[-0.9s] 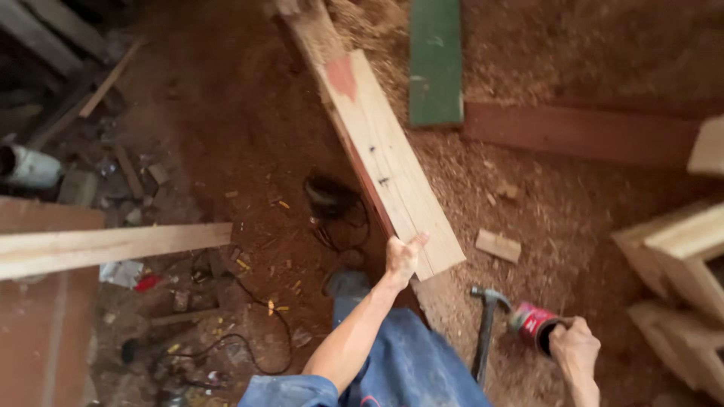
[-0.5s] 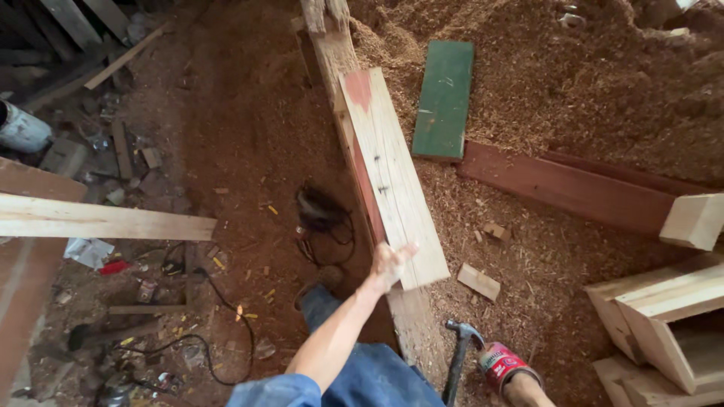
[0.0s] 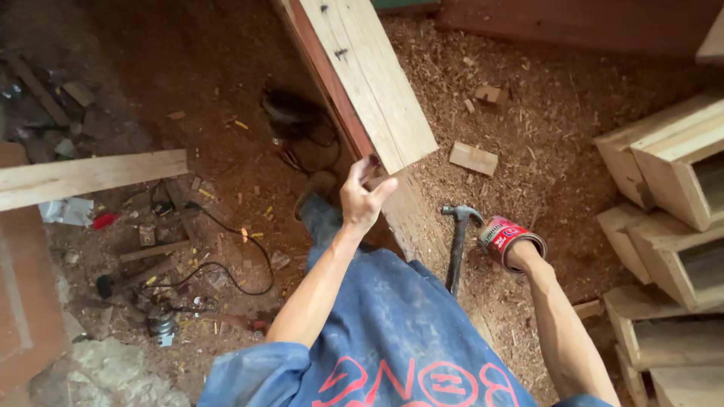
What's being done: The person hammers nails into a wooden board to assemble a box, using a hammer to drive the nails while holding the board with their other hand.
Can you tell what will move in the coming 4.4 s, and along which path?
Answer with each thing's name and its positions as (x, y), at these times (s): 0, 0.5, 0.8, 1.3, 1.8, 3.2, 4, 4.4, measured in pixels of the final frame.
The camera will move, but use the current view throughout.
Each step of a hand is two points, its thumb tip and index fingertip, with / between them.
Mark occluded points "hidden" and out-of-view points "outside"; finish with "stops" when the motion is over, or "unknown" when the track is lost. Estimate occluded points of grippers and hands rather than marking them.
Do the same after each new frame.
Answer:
long wooden box frame with reddish side: (353, 62) (365, 59) (355, 52) (329, 54) (356, 75) stops
claw hammer with black handle: (457, 249) (457, 249) (457, 249) (457, 249) (457, 249) (485, 253) (441, 238) (455, 231)
small metal nail: hidden hidden hidden hidden (394, 154) (395, 179) (401, 173) (401, 174)
left hand: (393, 182)/(377, 158) (385, 207)/(376, 195) (394, 155)/(369, 141) (378, 160)/(352, 143) (375, 176)/(362, 166) (393, 182)/(391, 178) (401, 182)/(392, 171) (398, 178)/(390, 169)
right hand: (494, 244)/(500, 247) (502, 248)/(499, 248) (521, 244)/(520, 240) (443, 202)/(447, 192) (397, 162)/(397, 161) (473, 240)/(481, 238) (439, 239)/(450, 208) (452, 235)/(459, 207)

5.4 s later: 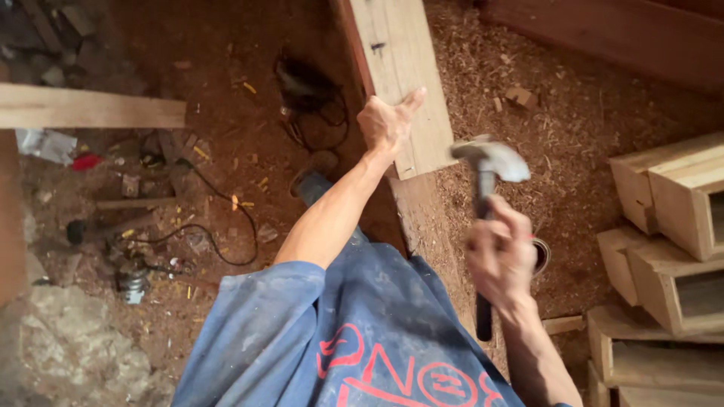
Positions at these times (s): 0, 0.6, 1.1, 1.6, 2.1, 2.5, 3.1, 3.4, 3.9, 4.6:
long wooden box frame with reddish side: (396, 57) (393, 47) (393, 42) (387, 53) (383, 39) (387, 36) (383, 28) (380, 37) (409, 119) (377, 178)
claw hammer with black handle: (484, 220) (610, 259) (443, 221) (458, 235) (508, 208) (481, 208) (533, 236) (463, 221) (449, 235) (445, 301)
left hand: (422, 91)/(395, 119) (425, 89)/(396, 112) (426, 90)/(394, 110) (421, 96)/(384, 114) (419, 94)/(384, 115) (418, 91)/(382, 110) (416, 86)/(377, 107) (412, 98)/(374, 112) (374, 198)/(349, 174) (267, 175)/(277, 170)
right hand: (479, 227)/(492, 205) (503, 271)/(508, 259) (456, 243)/(453, 226) (439, 225)/(441, 206) (506, 227)/(490, 204) (488, 222)/(475, 215) (505, 243)/(529, 232) (455, 236)/(468, 214) (443, 257)/(455, 247) (428, 299)/(439, 291)

